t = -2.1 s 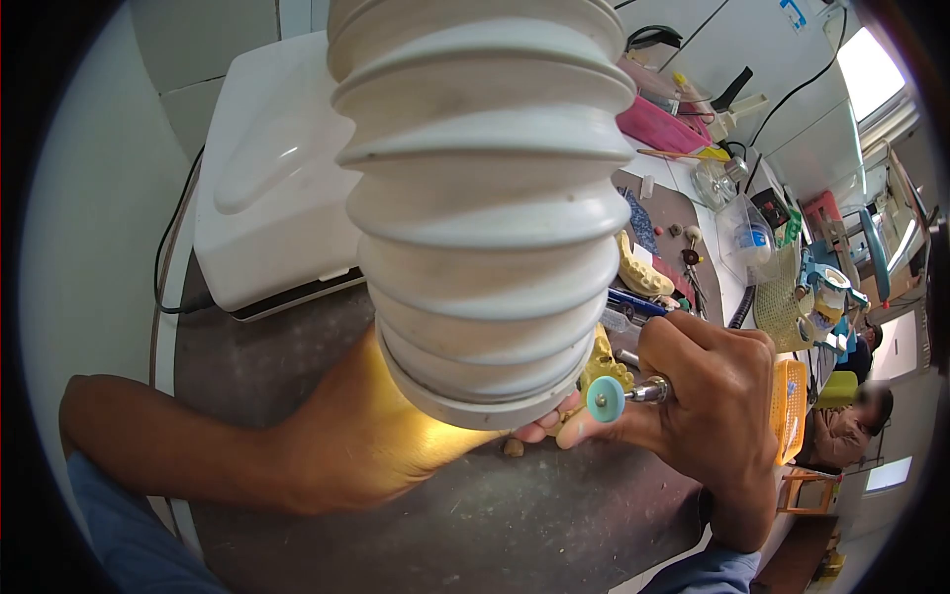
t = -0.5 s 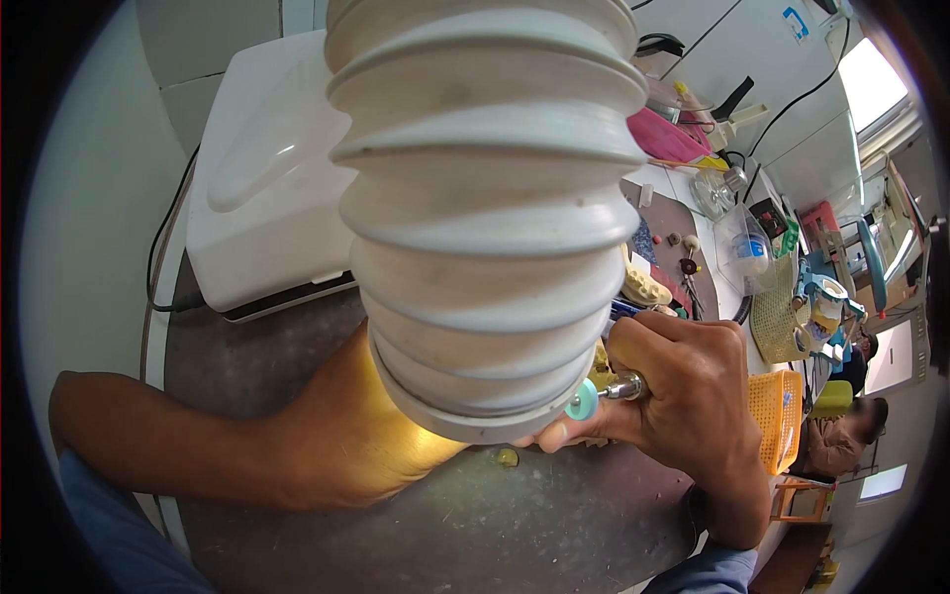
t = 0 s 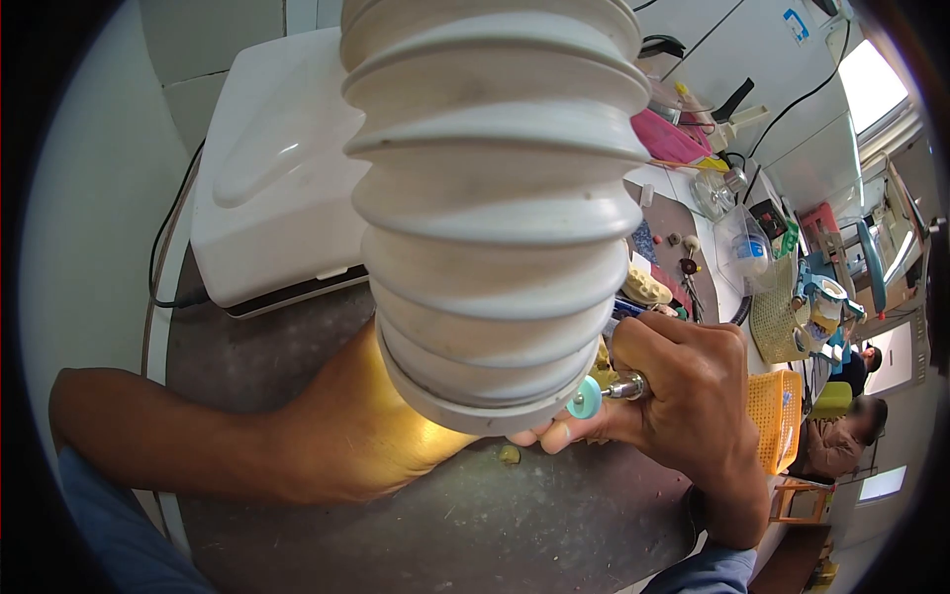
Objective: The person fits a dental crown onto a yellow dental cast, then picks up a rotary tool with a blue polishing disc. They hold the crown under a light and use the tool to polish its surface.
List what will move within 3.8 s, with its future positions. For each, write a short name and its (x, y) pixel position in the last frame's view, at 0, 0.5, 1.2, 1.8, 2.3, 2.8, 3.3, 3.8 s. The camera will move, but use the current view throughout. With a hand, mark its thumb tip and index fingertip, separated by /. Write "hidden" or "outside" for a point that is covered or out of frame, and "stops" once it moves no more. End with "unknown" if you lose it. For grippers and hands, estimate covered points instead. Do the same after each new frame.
left hand: (529, 426)/(529, 359) (532, 426)/(528, 354) (547, 437)/(531, 355) (531, 442)/(530, 339) (530, 433)/(528, 337) (536, 426)/(535, 344) (545, 437)/(543, 350) (536, 424)/(533, 349)
right hand: (540, 438)/(640, 377) (546, 436)/(653, 379) (542, 436)/(653, 380) (545, 429)/(656, 386) (549, 429)/(668, 389) stops

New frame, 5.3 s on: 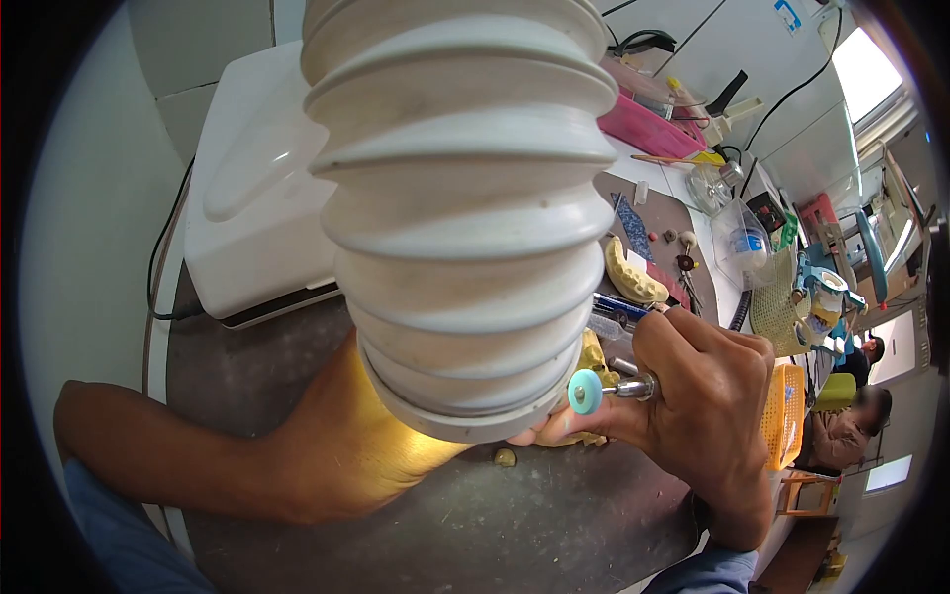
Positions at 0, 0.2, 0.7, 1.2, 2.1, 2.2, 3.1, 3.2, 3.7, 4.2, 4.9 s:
rotary tool with blue polishing disc: (635, 389) (631, 392) (630, 398) (635, 401) (630, 400) (631, 398) (722, 407) (718, 407) (655, 466) (663, 449) (660, 391)
left hand: (526, 422)/(528, 369) (523, 427)/(530, 384) (527, 427)/(528, 418) (516, 427)/(525, 416) (533, 415)/(533, 408) (530, 416)/(529, 413) (492, 423)/(515, 394) (473, 401)/(494, 377) (550, 453)/(583, 418) (560, 441)/(574, 397) (554, 424)/(546, 359)
right hand: (546, 429)/(671, 386) (544, 432)/(668, 389) (541, 444)/(666, 394) (540, 446)/(668, 392) (540, 446)/(664, 393) (541, 446)/(665, 392) (618, 461)/(726, 409) (618, 461)/(725, 410) (605, 462)/(627, 420) (600, 463)/(632, 400) (569, 400)/(655, 380)

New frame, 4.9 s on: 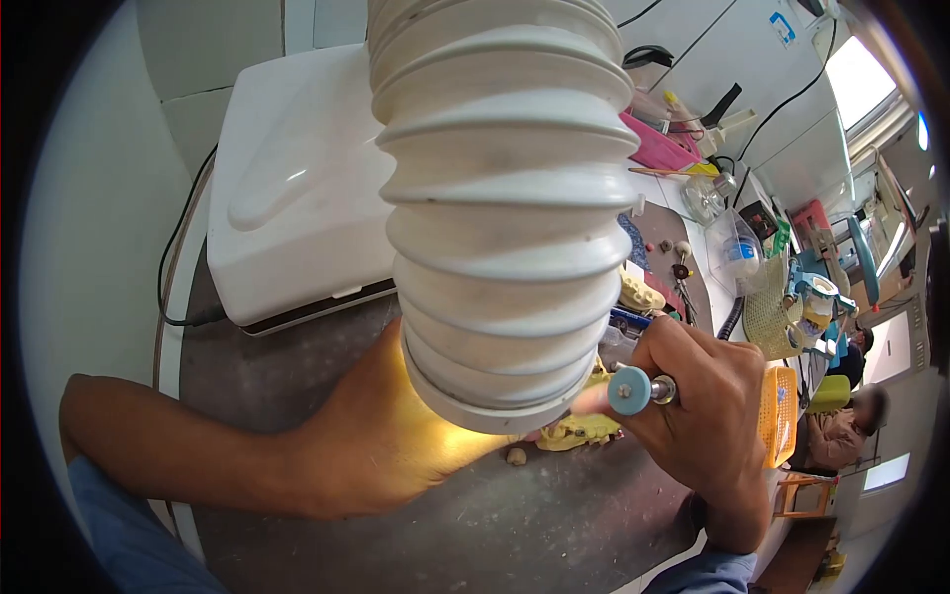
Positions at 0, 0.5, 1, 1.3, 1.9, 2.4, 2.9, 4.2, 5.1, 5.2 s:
rotary tool with blue polishing disc: (661, 391) (633, 396) (628, 396) (627, 399) (628, 401) (633, 395) (634, 398) stops
left hand: (567, 421)/(557, 362) (547, 432)/(542, 373) (548, 432)/(541, 388) (550, 435)/(542, 377) (548, 440)/(545, 376) (540, 427)/(533, 371) (534, 432)/(535, 396) (519, 414)/(522, 399) (542, 416)/(543, 411) (543, 416)/(544, 411)
right hand: (577, 400)/(655, 381) (552, 442)/(663, 399) (548, 445)/(661, 399) (552, 443)/(663, 400) (552, 445)/(660, 401) (555, 440)/(668, 399) (550, 453)/(666, 398) (553, 457)/(660, 400) (555, 449)/(656, 402) (556, 449)/(656, 402)

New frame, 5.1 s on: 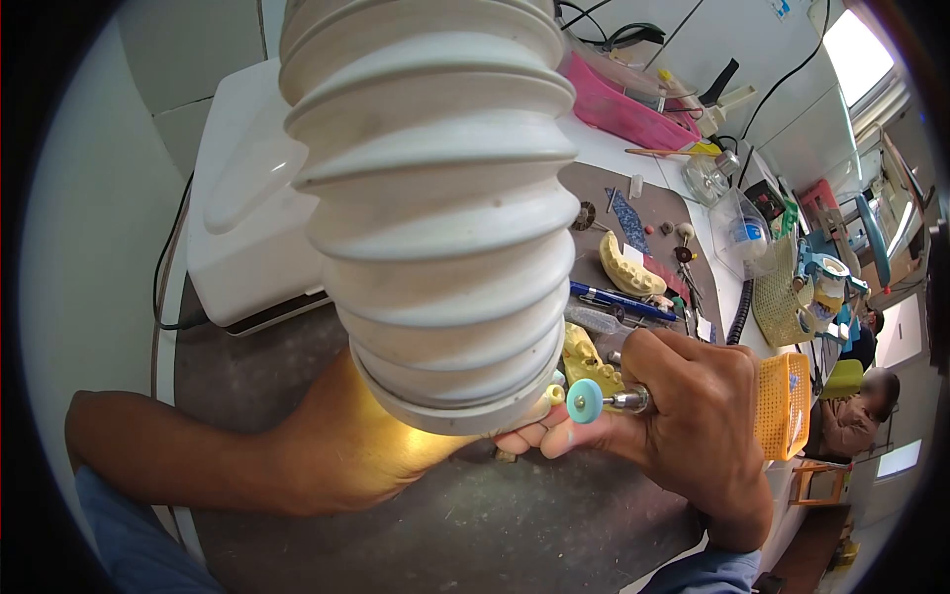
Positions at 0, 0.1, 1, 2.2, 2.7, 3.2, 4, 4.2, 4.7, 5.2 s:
rotary tool with blue polishing disc: (631, 401) (631, 399) (628, 404) (631, 406) (659, 398) (645, 406) (628, 388) (620, 392) (629, 385) (631, 384)
small dental crown: (554, 394) (554, 394) (558, 402) (562, 416) (556, 400) stops
left hand: (523, 414)/(526, 408) (524, 414)/(527, 408) (539, 410)/(528, 413) (536, 415)/(533, 412) (524, 413)/(532, 408) (534, 410)/(545, 394) (535, 406)/(542, 378) (538, 415)/(548, 386) (537, 411)/(542, 393) (529, 418)/(540, 394)
right hand: (543, 448)/(653, 396) (544, 448)/(653, 397) (544, 452)/(651, 404) (540, 466)/(654, 403) (552, 438)/(664, 393) (562, 395)/(652, 402) (541, 450)/(635, 394) (535, 455)/(623, 394) (539, 450)/(640, 391) (543, 447)/(649, 389)

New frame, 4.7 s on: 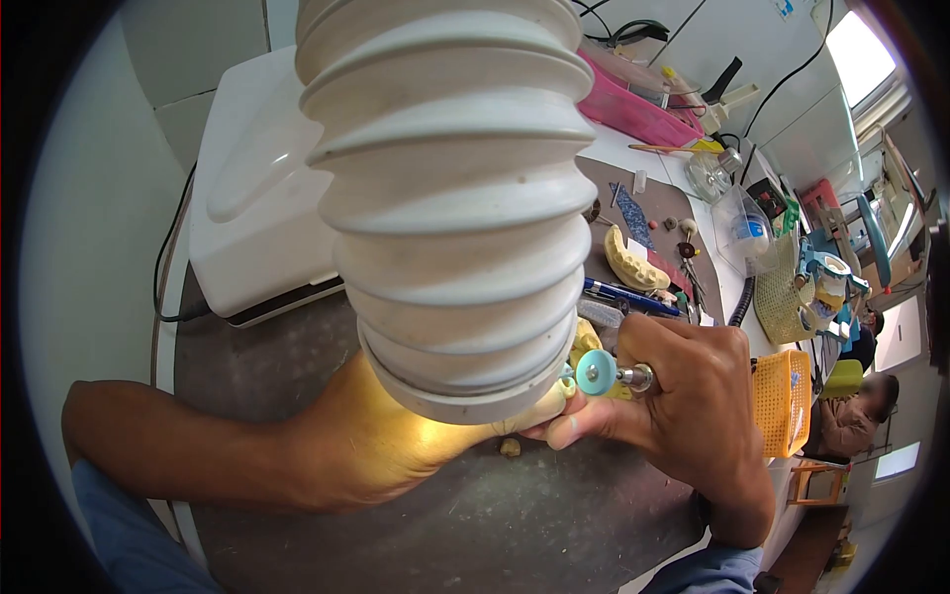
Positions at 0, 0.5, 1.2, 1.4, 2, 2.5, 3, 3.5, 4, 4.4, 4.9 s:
rotary tool with blue polishing disc: (635, 377) (637, 377) (625, 387) (626, 380) (629, 383) (629, 387) (640, 380) (631, 398) (648, 388) (635, 401) (641, 392)
small dental crown: (567, 386) (567, 387) (563, 393) (562, 390) (566, 391) (563, 394) (565, 396) (566, 407) (569, 397) (571, 403) (573, 409)
left hand: (545, 402)/(549, 385) (536, 410)/(547, 386) (532, 423)/(536, 375) (536, 415)/(539, 372) (531, 416)/(532, 386) (538, 424)/(537, 380) (534, 423)/(547, 378) (550, 420)/(551, 393) (546, 404)/(548, 404) (538, 407)/(540, 418) (535, 409)/(537, 419)

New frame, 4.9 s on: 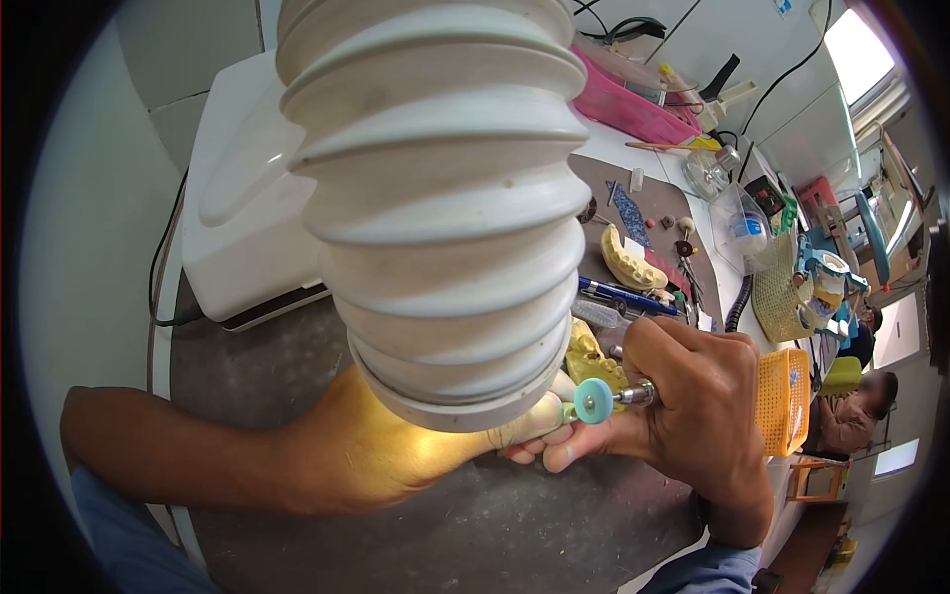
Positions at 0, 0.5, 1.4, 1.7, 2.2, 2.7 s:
left hand: (530, 412)/(532, 422) (527, 406)/(534, 405) (542, 415)/(540, 387) (553, 423)/(547, 389) (539, 430)/(543, 411) (552, 420)/(551, 413)
right hand: (544, 460)/(659, 392) (551, 447)/(658, 387) (552, 438)/(662, 380) (546, 446)/(653, 386) (542, 442)/(643, 389) (544, 451)/(649, 383)

